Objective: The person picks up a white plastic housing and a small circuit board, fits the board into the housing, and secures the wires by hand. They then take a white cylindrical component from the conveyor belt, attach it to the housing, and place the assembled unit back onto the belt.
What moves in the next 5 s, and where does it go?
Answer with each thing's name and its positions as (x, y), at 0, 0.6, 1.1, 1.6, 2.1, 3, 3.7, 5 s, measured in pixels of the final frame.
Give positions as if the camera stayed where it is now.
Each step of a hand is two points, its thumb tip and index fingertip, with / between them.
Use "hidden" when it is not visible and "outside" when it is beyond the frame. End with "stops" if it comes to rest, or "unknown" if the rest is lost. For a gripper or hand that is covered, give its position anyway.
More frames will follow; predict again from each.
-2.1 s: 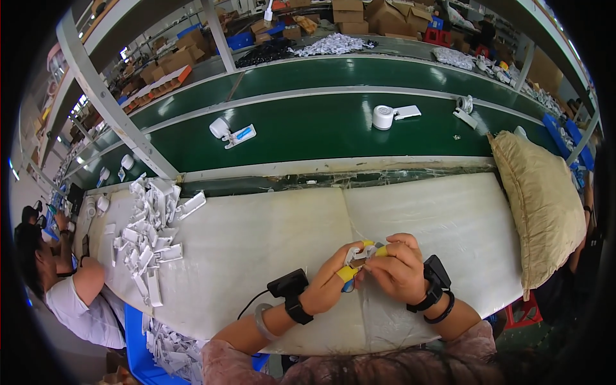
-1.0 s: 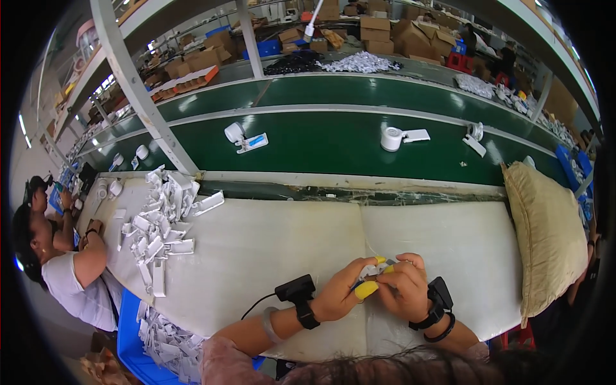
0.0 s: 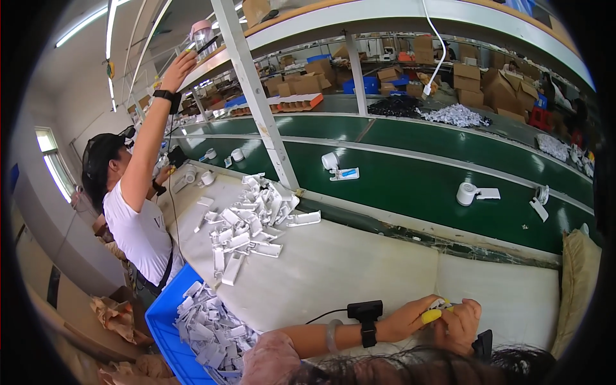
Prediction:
white mini fan assembly with blue battery: (440, 307) (432, 314) (438, 315) (422, 308) (408, 204) (371, 177) stops
white mini fan assembly with blue battery: (474, 193) (474, 193) (474, 193) (474, 193) (453, 201) (418, 212) (454, 314) (444, 296)
left hand: (439, 312)/(447, 297) (440, 310)/(449, 307) (437, 308)/(444, 314) (431, 289)/(440, 293) (448, 304)/(454, 305) (436, 305)/(442, 285) (426, 305)/(439, 285) (429, 302)/(434, 299)
right hand: (441, 321)/(443, 316) (442, 320)/(445, 317) (438, 319)/(442, 316) (449, 293)/(453, 288) (434, 186)/(436, 180) (449, 224)/(455, 205) (456, 300)/(459, 294) (447, 313)/(452, 307)

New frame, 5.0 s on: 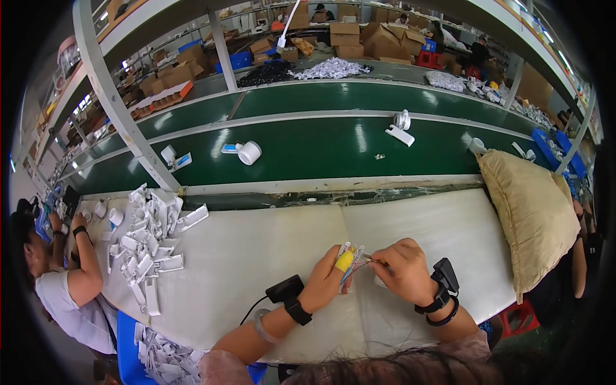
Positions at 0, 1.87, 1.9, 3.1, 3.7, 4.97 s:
left hand: (349, 261)/(354, 255) (358, 285)/(360, 257) (357, 284)/(359, 257) (362, 280)/(362, 264) (358, 275)/(361, 266) (359, 280)/(360, 257)
right hand: (374, 265)/(376, 259) (368, 276)/(367, 273) stops

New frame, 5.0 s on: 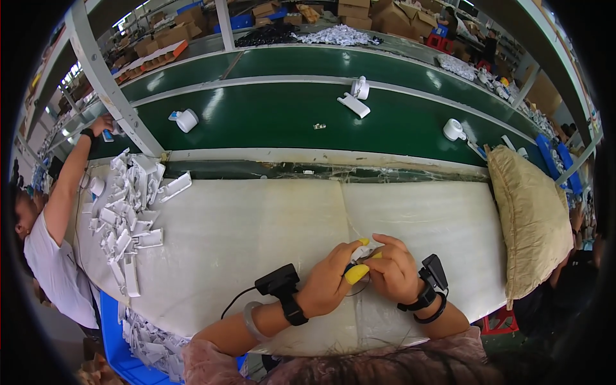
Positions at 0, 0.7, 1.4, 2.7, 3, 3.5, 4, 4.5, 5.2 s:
white mini fan assembly with blue battery: (359, 259) (362, 259) (361, 256) (363, 258) (364, 258) (363, 259) (359, 255) (344, 154) (327, 115)
white mini fan assembly with blue battery: (357, 95) (357, 95) (357, 95) (357, 95) (357, 95) (357, 95) (357, 95) (357, 95) (265, 99)
left hand: (357, 269)/(360, 243) (351, 264)/(358, 246) (358, 273)/(352, 235) (356, 270)/(356, 241) (356, 270)/(359, 244) (352, 270)/(356, 244) (351, 262)/(357, 246) (357, 240)/(350, 213) (371, 240)/(370, 226)
right hand: (365, 263)/(367, 261) (363, 264)/(365, 263) (369, 263)/(370, 262) (368, 264)/(371, 262) (368, 265)/(370, 264) (362, 268)/(367, 264) (366, 261)/(367, 259) (374, 130)/(376, 127) (304, 109)/(311, 103)

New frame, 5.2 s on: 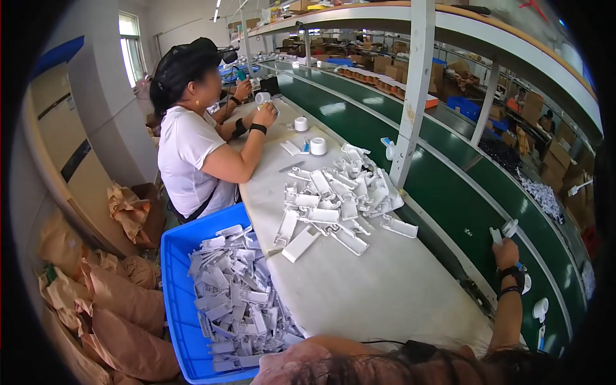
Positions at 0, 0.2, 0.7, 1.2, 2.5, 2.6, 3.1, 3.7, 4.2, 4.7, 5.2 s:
white mini fan assembly with blue battery: (504, 232) (497, 237) (478, 334) (461, 380) (474, 372) (474, 372) (476, 378) (478, 383) (481, 384) (483, 384) outside
left hand: (461, 370)/(469, 361) (464, 358)/(471, 345) (463, 359)/(469, 350) outside (458, 368)/(461, 366) (457, 369)/(461, 366) (445, 376)/(461, 369) (444, 383)/(462, 374) outside/(461, 378) outside/(461, 379) outside/(463, 380)
right hand: (496, 245)/(502, 244) (503, 256)/(501, 260) (451, 382)/(465, 369) outside/(452, 384) outside outside outside outside stops

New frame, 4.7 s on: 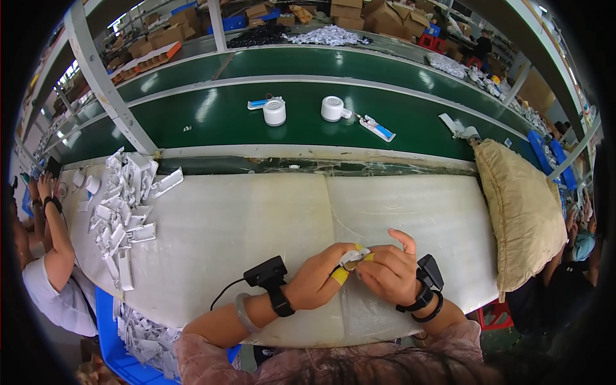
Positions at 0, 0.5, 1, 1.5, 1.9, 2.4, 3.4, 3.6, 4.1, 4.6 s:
white mini fan assembly with blue battery: (352, 260) (349, 265) (351, 262) (350, 254) (374, 179) (388, 116) stops
white mini fan assembly with blue battery: (349, 116) (349, 116) (349, 116) (349, 116) (349, 116) (312, 110) (352, 237) (358, 237) (340, 238) (327, 239)
left hand: (344, 269)/(355, 248) (352, 279)/(356, 247) (353, 273)/(357, 251) (348, 257)/(351, 236) (346, 251)/(348, 230) (348, 264)/(354, 252) (341, 243)/(347, 236) (343, 247)/(346, 239) (334, 236)/(339, 227) (327, 248)/(335, 226)
right hand: (363, 268)/(364, 268) (363, 270)/(363, 267) (361, 270)/(363, 268) (365, 257)/(367, 256) (399, 160)/(402, 161) (352, 139)/(360, 131) (354, 246)/(351, 233) (358, 247)/(358, 239) (359, 242)/(360, 233) (356, 249)/(351, 240)

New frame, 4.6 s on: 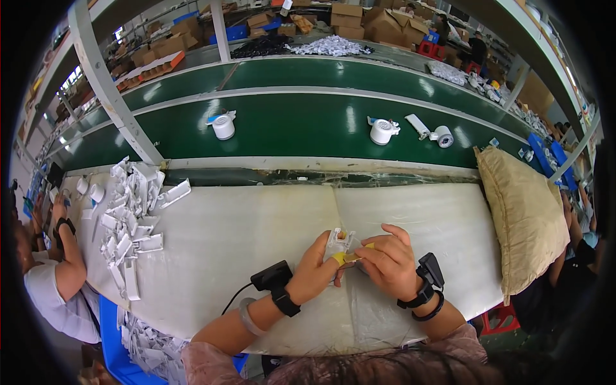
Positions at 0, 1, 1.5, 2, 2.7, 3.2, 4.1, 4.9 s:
white mini fan assembly with blue battery: (344, 249) (347, 252) (349, 254) (347, 254) (347, 255) (348, 254) (352, 259) (352, 259)
left hand: (336, 258)/(344, 236) (346, 266)/(351, 242) (351, 270)/(355, 247) (346, 267)/(356, 245) (342, 266)/(356, 248) (345, 267)/(356, 246) (353, 272)/(356, 243) (357, 268)/(357, 242)

